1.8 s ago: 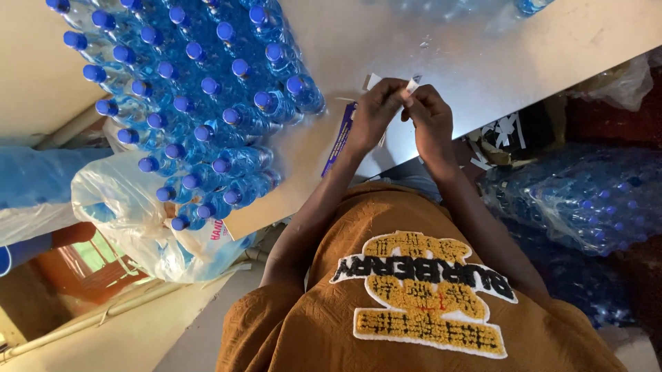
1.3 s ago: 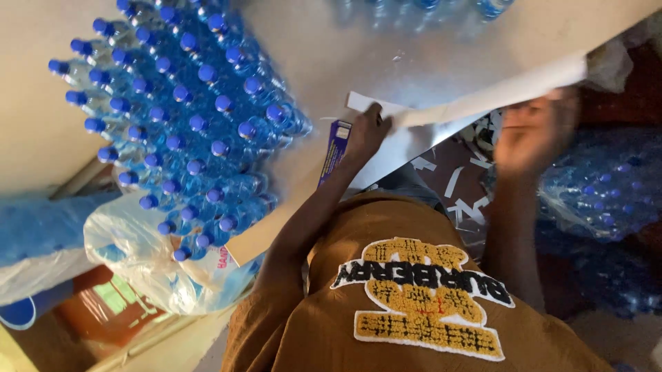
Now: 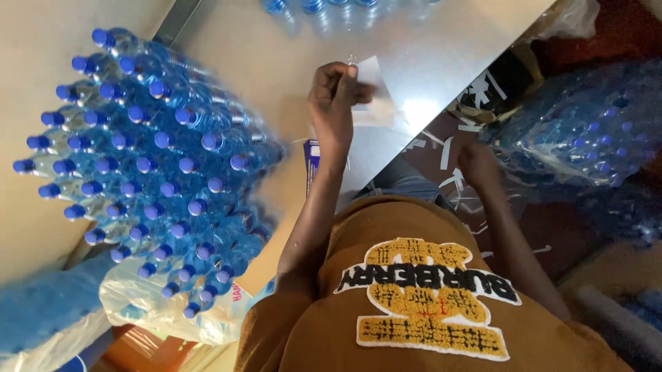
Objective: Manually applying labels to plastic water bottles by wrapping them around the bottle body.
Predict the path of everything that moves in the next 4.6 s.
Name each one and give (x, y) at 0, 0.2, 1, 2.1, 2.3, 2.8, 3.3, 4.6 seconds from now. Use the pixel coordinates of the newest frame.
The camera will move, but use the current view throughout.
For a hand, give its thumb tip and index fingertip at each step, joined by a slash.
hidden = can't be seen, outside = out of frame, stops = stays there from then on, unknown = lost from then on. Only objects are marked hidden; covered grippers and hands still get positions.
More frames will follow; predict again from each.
purple bottle label: (370, 93) (358, 34) (495, 124) (377, 116) (379, 124) (377, 119) (374, 122) (357, 126)
blue-capped water bottle: hidden hidden hidden (376, 79) (379, 85) (378, 91) (378, 96) (356, 96)
left hand: (354, 71)/(354, 71) (394, 86)/(383, 78) (422, 70)/(420, 57) (392, 103)/(377, 108) (371, 115)/(364, 111) (368, 107)/(354, 109) (369, 112)/(355, 116) (340, 120)/(339, 128)
right hand: (458, 157)/(459, 150) (440, 147)/(438, 147) (529, 143)/(526, 139) (409, 105)/(411, 106) (404, 112)/(406, 116) (401, 107)/(403, 114) (398, 110)/(401, 119) (348, 95)/(352, 88)

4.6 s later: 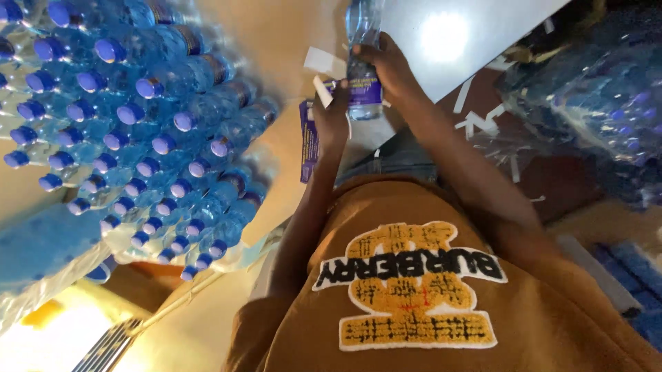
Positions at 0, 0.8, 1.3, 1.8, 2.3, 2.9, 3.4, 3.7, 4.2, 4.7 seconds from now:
purple bottle label: (362, 93) (348, 160) (316, 163) (284, 177) hidden hidden hidden hidden hidden hidden
purple bottle label: hidden hidden hidden hidden hidden (290, 165) (287, 160) (274, 186) (278, 174) (301, 183)
blue-capped water bottle: (364, 54) (413, 101) (380, 103) (319, 110) (252, 175) (225, 182) stops
left hand: (342, 86)/(340, 91) (344, 152)/(336, 128) (338, 184)/(311, 170) (258, 170)/(265, 151) (266, 189)/(261, 183) (256, 194)/(252, 188) (272, 157)/(269, 149) (274, 129)/(285, 117) (280, 138)/(268, 125) (281, 144)/(281, 140)
right hand: (353, 56)/(361, 38) (458, 57)/(402, 85) (414, 71)/(355, 86) (344, 100)/(280, 104) (246, 198)/(242, 183) (266, 152)/(258, 145) (303, 111)/(301, 112) (296, 145)/(289, 148) (297, 139)/(303, 136) (316, 144)/(320, 149)

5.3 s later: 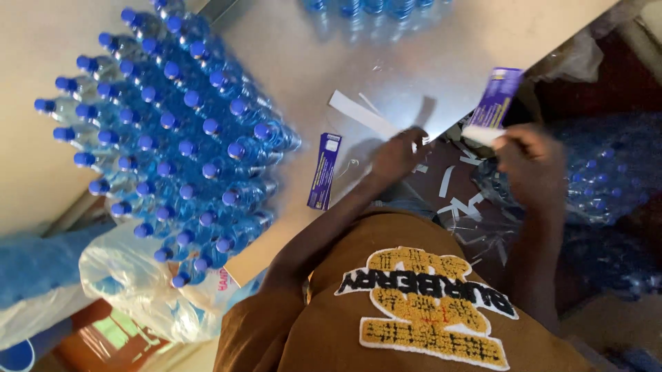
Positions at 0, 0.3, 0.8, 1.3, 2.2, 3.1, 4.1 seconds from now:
purple bottle label: (493, 103) (436, 151) (402, 91) (414, 66) (381, 93) (377, 94) (363, 112)
blue-capped water bottle: hidden hidden hidden hidden (372, 70) (377, 80) (357, 97)
left hand: (434, 146)/(427, 135) (439, 132)/(443, 131) (358, 87)/(364, 85) (437, 124)/(419, 81) (380, 76)/(374, 81) (370, 99)/(347, 104) (346, 125)/(347, 127)
right hand: (502, 141)/(499, 136) (458, 134)/(450, 133) (471, 145)/(472, 158) (438, 102)/(446, 106) (415, 83)/(415, 91) (404, 83)/(405, 88) (375, 87)/(370, 91)

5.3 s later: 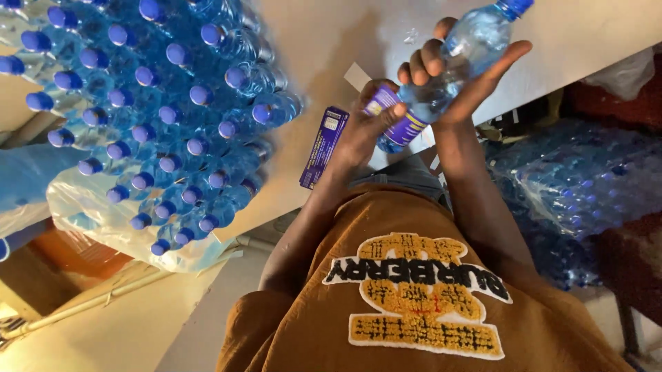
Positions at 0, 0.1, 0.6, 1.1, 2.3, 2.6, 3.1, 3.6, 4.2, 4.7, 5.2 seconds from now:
purple bottle label: (397, 117) (396, 123) (395, 155) hidden hidden hidden hidden hidden hidden hidden hidden
purple bottle label: hidden hidden hidden hidden (327, 163) (364, 157) (385, 149) (406, 161) (466, 184) (505, 218) (485, 208)
blue-capped water bottle: (453, 72) (452, 74) (447, 105) (292, 155) (264, 156) stops
left hand: (402, 108)/(390, 92) (415, 122)/(389, 98) (398, 147)/(385, 122) (284, 173)/(284, 168) (328, 147)/(334, 135) (360, 135)/(349, 132) (392, 165)/(381, 156) (422, 180)/(412, 158) (444, 172)/(456, 167) (512, 236)/(522, 228) (495, 191)/(503, 191)
right hand: (528, 45)/(440, 35) (522, 44)/(441, 34) (516, 70)/(439, 73) (285, 174)/(287, 147) (349, 157)/(341, 158) (388, 146)/(388, 138) (390, 156)/(387, 161) (412, 153)/(406, 156) (486, 195)/(479, 192) (491, 220)/(492, 218) (492, 226)/(490, 227)

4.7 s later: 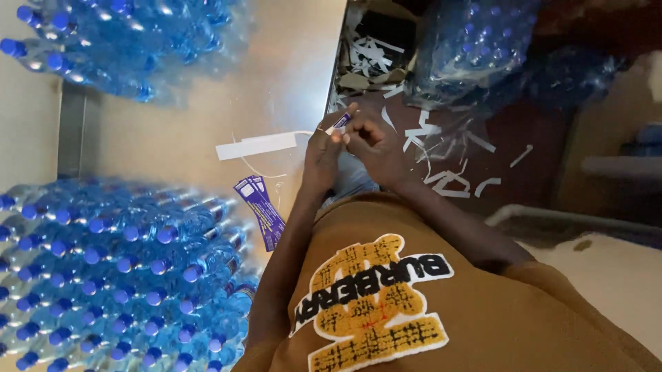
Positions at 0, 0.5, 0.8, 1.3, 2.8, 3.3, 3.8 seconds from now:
purple bottle label: (340, 123) (341, 131) (397, 123) (382, 124) (284, 78) (289, 105) (266, 122)
left hand: (337, 129)/(354, 116) (327, 117)/(348, 108) (347, 140)/(342, 147) (377, 129)/(375, 118) (288, 106)/(266, 89) (201, 65)/(185, 71) (245, 99)/(243, 114)
right hand: (345, 133)/(348, 132) (354, 136)/(358, 137) (418, 130)/(414, 124) (398, 117)/(390, 116) (326, 93)/(329, 93) (313, 78)/(317, 81) (285, 88)/(292, 94)

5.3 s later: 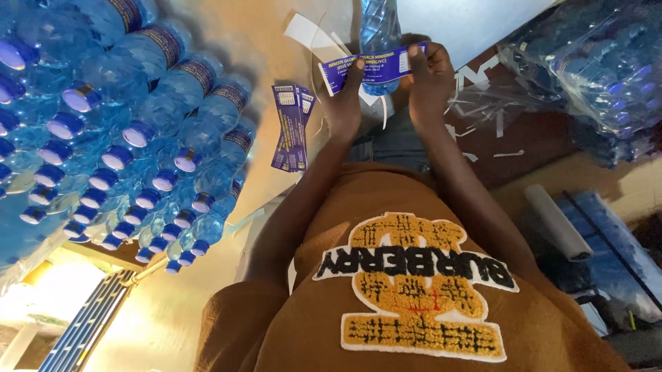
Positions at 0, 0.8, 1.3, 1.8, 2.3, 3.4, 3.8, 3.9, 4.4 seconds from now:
purple bottle label: (374, 68) (356, 67) (334, 76) (363, 120) (377, 158) hidden hidden hidden hidden
purple bottle label: hidden hidden hidden hidden hidden hidden (293, 119) (292, 125) (308, 197)
blue-capped water bottle: (380, 36) (355, 33) (371, 41) (438, 66) (439, 96) (245, 140) stops
left hand: (360, 63)/(344, 54) (337, 60)/(348, 63) (341, 83)/(338, 49) (382, 133)/(353, 93) (390, 163)/(364, 136) (303, 137)/(279, 124) (306, 142)/(282, 127) (306, 146)/(279, 131) (310, 166)/(309, 145)
right hand: (413, 48)/(413, 47) (380, 36)/(369, 35) (401, 21)/(354, 12) (485, 30)/(427, 25) (480, 71)/(425, 71) (246, 171)/(229, 150) (291, 95)/(288, 91) (288, 102)/(284, 98) (316, 195)/(313, 184)

